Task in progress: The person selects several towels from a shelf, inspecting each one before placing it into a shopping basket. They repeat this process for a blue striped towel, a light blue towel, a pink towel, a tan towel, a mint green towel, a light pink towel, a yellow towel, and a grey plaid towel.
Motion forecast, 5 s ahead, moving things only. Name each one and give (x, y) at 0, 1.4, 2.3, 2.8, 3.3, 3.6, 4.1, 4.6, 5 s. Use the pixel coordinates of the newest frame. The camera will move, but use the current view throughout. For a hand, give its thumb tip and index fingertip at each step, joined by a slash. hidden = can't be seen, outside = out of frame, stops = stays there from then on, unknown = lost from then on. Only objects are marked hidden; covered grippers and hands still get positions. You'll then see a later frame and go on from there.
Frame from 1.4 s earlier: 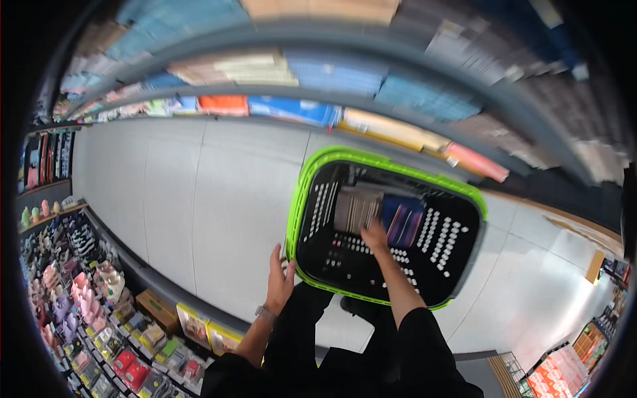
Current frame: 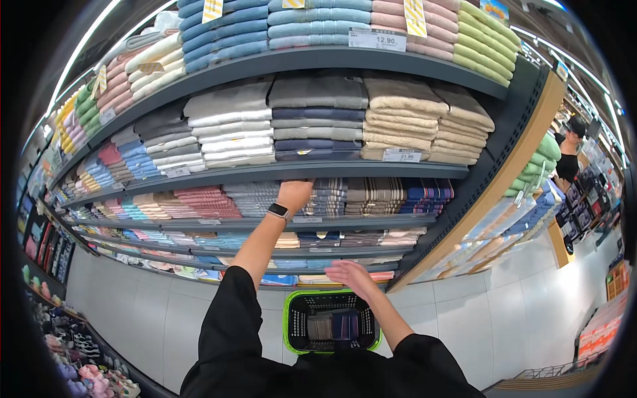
blue striped towels: (320, 185) (299, 266) (293, 267) (288, 275) (283, 296) (292, 290) (298, 281) (299, 278) (312, 261)
left hand: (310, 185)/(311, 178) (271, 260)/(272, 252) (271, 289)/(268, 263) (266, 283)/(263, 270) (263, 289)/(259, 272) (266, 290)/(261, 263) (267, 268)/(266, 258) (251, 270)/(254, 257) (267, 296)/(272, 291)
right hand: (343, 263)/(333, 263) (313, 278)/(312, 269) (312, 275)/(312, 265) (308, 278)/(307, 259) (304, 292)/(296, 273) (321, 291)/(315, 276) (323, 287)/(320, 275) (321, 279)/(319, 268) (336, 266)/(331, 259)

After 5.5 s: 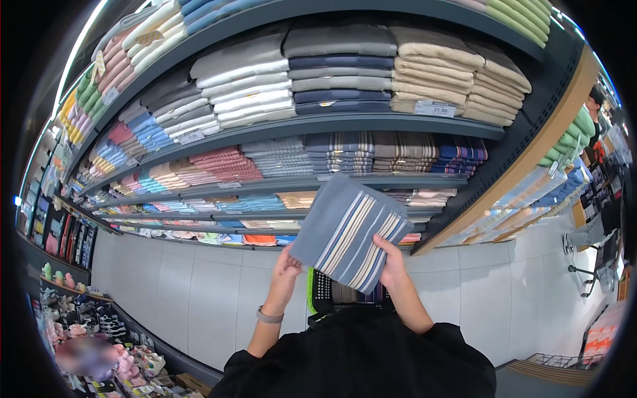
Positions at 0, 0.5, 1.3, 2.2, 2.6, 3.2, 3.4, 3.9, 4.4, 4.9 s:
blue striped towels: (350, 234) (373, 263) (372, 326) (359, 328) (336, 350) (362, 284) (371, 285) (367, 289) stops
left hand: (300, 266)/(299, 239) (342, 265)/(335, 252) (333, 343)/(330, 331) (323, 359)/(327, 353) (320, 362)/(325, 352) (357, 285)/(355, 282) (366, 285)/(366, 283) (358, 287)/(354, 283) (337, 225)/(342, 223) (275, 155)/(271, 141)
right hand: (376, 237)/(367, 230) (397, 264)/(391, 256) (388, 343)/(389, 331) (371, 348)/(374, 335) (342, 348)/(344, 338) (393, 322)/(391, 321) (403, 317)/(400, 316) (402, 311)/(398, 310) (392, 311)/(390, 313) (379, 277)/(373, 278)

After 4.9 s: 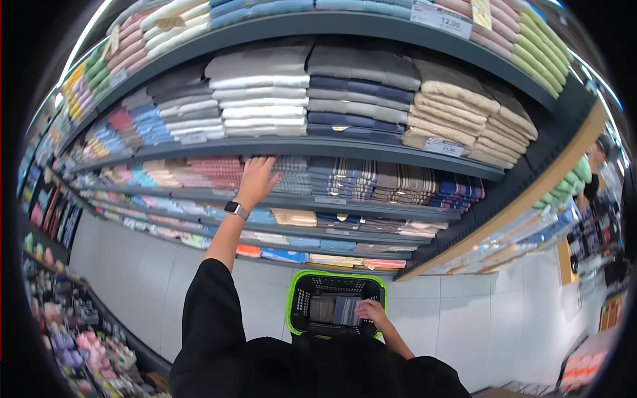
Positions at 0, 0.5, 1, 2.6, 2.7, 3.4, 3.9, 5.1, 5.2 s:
light blue towels: (282, 163) (267, 169) (283, 218) (310, 278) (308, 272) (304, 286) (295, 293) (298, 293) (301, 291)
left hand: (279, 171)/(277, 157) (259, 176)/(262, 168) (236, 215)/(242, 203) (283, 233)/(288, 229) (293, 236)/(296, 233) (315, 286)/(325, 271) (317, 295)/(319, 279) (322, 285)/(322, 279) (326, 284)/(327, 277)
right hand: (365, 303)/(359, 303) (306, 214)/(282, 215) (326, 213)/(305, 206) (365, 269)/(334, 255) (356, 275)/(324, 262) (359, 293)/(331, 282) (331, 268)/(304, 258) (326, 271)/(301, 267) (323, 265)/(299, 263)

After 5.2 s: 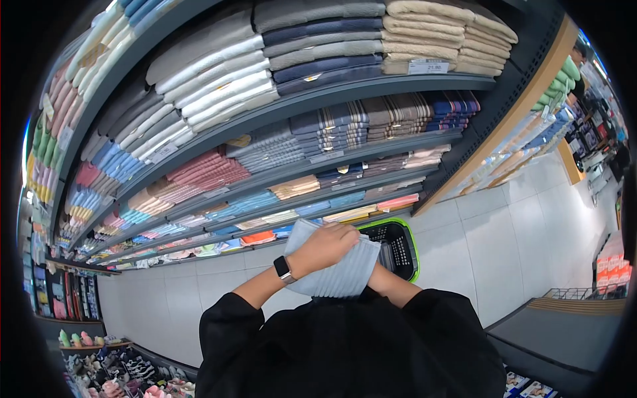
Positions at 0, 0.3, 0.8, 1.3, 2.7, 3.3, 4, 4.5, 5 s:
light blue towels: (332, 261) (335, 258) (331, 253) (342, 240) (355, 303) (364, 285) (369, 268) (349, 265) (340, 269)
left hand: (356, 245)/(355, 237) (322, 234)/(322, 218) (312, 223)/(306, 216) (312, 212)/(309, 202) (345, 304)/(341, 296) (352, 293)/(349, 284) (329, 309)/(331, 307) (316, 309)/(317, 308) (321, 287)/(313, 284)
right hand: (345, 226)/(319, 233) (338, 209)/(314, 218) (339, 214)/(318, 224) (378, 212)/(357, 217) (374, 300)/(365, 305) (385, 275)/(374, 279) (374, 269)/(374, 264) (353, 266)/(355, 265) (353, 274)/(353, 271)

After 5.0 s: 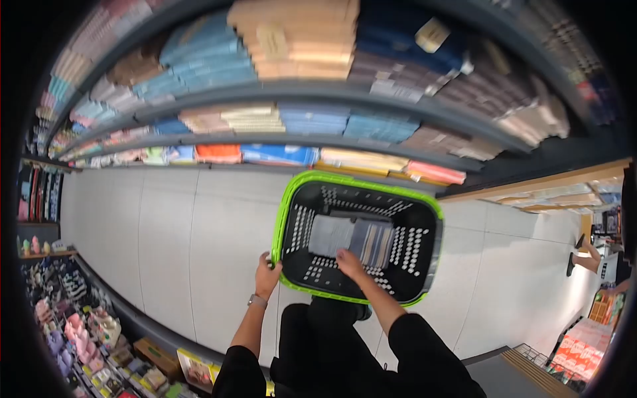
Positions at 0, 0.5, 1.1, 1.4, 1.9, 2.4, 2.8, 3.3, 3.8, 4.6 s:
left hand: (280, 263)/(269, 253) (223, 248)/(217, 239) unknown
right hand: (338, 256)/(340, 251) (415, 297)/(412, 295) (366, 274)/(352, 270) unknown

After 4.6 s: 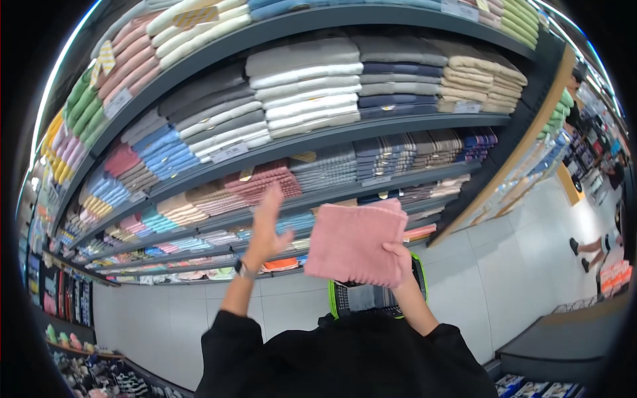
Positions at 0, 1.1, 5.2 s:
pink towels: (356, 243) (328, 240) (388, 347)
left hand: (293, 224)/(284, 192) (289, 236)/(297, 217) (371, 365)/(366, 347)
right hand: (386, 246)/(372, 233) (351, 227)/(345, 215) unknown

